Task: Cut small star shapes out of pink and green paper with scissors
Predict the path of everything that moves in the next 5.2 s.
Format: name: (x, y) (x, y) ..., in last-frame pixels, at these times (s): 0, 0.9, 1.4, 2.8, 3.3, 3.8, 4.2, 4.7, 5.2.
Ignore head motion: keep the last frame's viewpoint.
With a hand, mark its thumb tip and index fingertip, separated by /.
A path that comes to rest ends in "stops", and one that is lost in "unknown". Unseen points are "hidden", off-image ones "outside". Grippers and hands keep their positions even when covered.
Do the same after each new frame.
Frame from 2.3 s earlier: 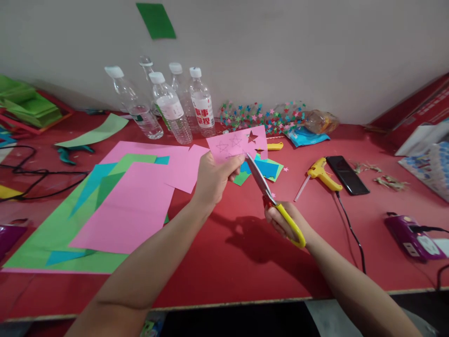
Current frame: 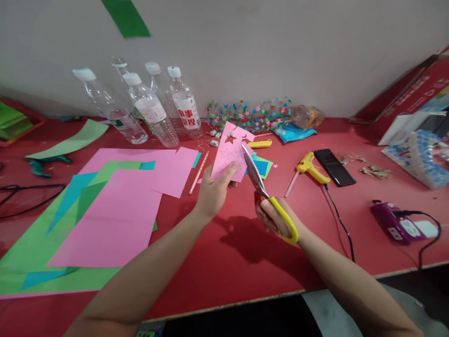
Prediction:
small pink paper with star outlines and cutouts: (232, 152) (233, 153) (234, 154) (225, 145) stops
left hand: (237, 163)/(236, 173) (237, 163)/(236, 173) (238, 164)/(239, 176) (229, 153)/(232, 161) (228, 155)/(228, 166) (228, 157)/(227, 169) stops
right hand: (256, 200)/(263, 219) (256, 200)/(259, 221) (253, 200)/(259, 220) (250, 206)/(259, 224) stops

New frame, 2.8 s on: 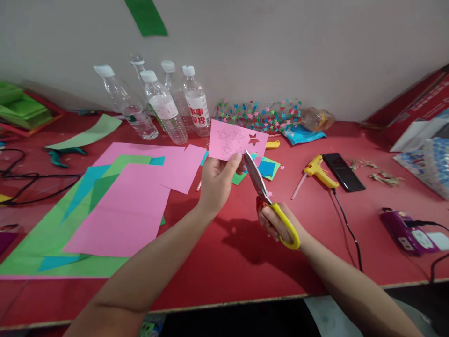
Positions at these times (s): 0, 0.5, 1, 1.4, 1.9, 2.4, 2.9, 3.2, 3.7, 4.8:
left hand: (241, 152)/(243, 161) (240, 154)/(240, 165) (239, 156)/(237, 168) (239, 158)/(236, 168) (238, 159)/(234, 167) (238, 159)/(234, 167) (238, 159)/(235, 167) (235, 154)/(234, 165) (240, 155)/(242, 171) (243, 159)/(246, 174)

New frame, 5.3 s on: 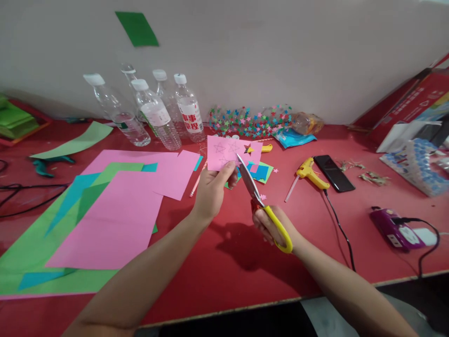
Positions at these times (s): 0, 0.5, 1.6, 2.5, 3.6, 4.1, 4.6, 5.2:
left hand: (234, 163)/(238, 177) (225, 156)/(226, 166) (229, 162)/(226, 168) (229, 165)/(225, 172) (226, 164)/(224, 172) (231, 164)/(227, 173) (229, 166)/(225, 174) (235, 165)/(232, 172)

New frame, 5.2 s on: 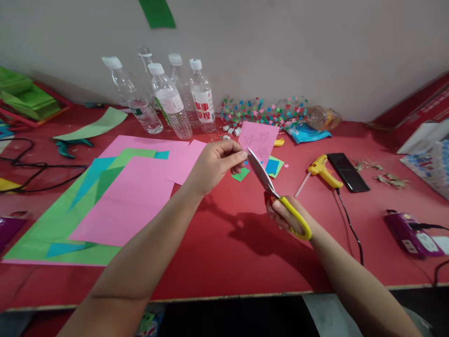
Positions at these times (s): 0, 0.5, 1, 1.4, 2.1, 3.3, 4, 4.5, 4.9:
small pink paper with star outlines and cutouts: (256, 145) (254, 145) (254, 143) (254, 142) (258, 145) (260, 149) (257, 152) (257, 152) (252, 154)
left hand: (249, 154)/(246, 162) (247, 152)/(245, 157) (247, 152)/(245, 159) (247, 152)/(245, 157) (246, 150)/(243, 157) (245, 151)/(244, 153) (245, 152)/(241, 156) (244, 150)/(240, 154) (241, 151)/(237, 155)

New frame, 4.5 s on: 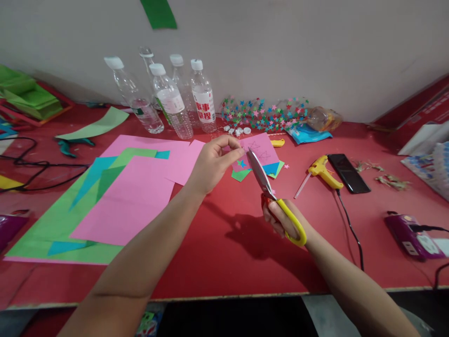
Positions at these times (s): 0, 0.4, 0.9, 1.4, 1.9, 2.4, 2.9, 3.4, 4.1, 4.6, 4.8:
yellow-handled scissors: (274, 198) (272, 198) (270, 198) (268, 200) (272, 191) (274, 187) (281, 185) (284, 182) (272, 195) (275, 197) (275, 198)
small pink paper with star outlines and cutouts: (257, 153) (252, 154) (249, 160) (242, 166) (231, 185) (232, 206) stops
tiny pink paper star: hidden hidden hidden hidden hidden (260, 208) (263, 199) (259, 189) (246, 153) (251, 156) (251, 156)
left hand: (244, 150)/(240, 154) (241, 151)/(237, 155) (240, 157)/(236, 160) (236, 164)/(235, 165) (233, 185)/(230, 187) (263, 209)/(256, 210) (266, 200)/(260, 203) (259, 188)/(255, 193) (245, 154)/(244, 158) (250, 157)/(249, 165) (250, 157)/(249, 165)
right hand: (263, 202)/(269, 220) (261, 204)/(271, 220) (258, 204)/(269, 220) (258, 205)/(269, 222) (261, 194)/(269, 214) (261, 203)/(266, 206) (265, 197)/(268, 202) (271, 186)/(270, 201) (264, 203)/(265, 212) (264, 205)/(268, 216) (264, 204)/(270, 217)

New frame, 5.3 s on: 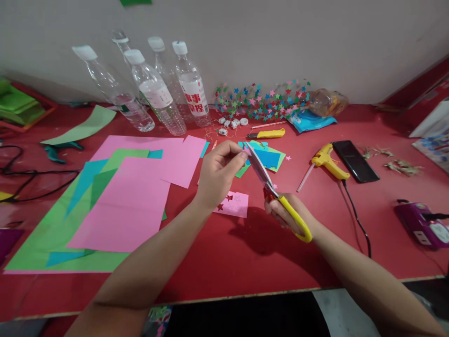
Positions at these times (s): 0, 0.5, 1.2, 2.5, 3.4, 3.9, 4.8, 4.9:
yellow-handled scissors: (277, 195) (277, 195) (276, 193) (276, 194) (277, 194) (276, 194) (313, 159) (308, 162)
tiny pink paper star: (248, 152) (247, 152) (247, 152) (248, 152) (248, 153) (247, 153) (275, 187) (275, 187)
left hand: (247, 154)/(246, 162) (246, 153)/(246, 162) (245, 153)/(245, 162) (248, 155)/(247, 162) (247, 155)/(244, 163) (245, 156)/(242, 163) (274, 187)/(271, 191) (273, 186)/(272, 184)
right hand: (266, 203)/(275, 215) (265, 203)/(277, 216) (266, 201)/(277, 216) (267, 200)/(269, 215) (265, 202)/(275, 215) (263, 202)/(274, 216) (306, 158)/(293, 175) (301, 161)/(292, 178)

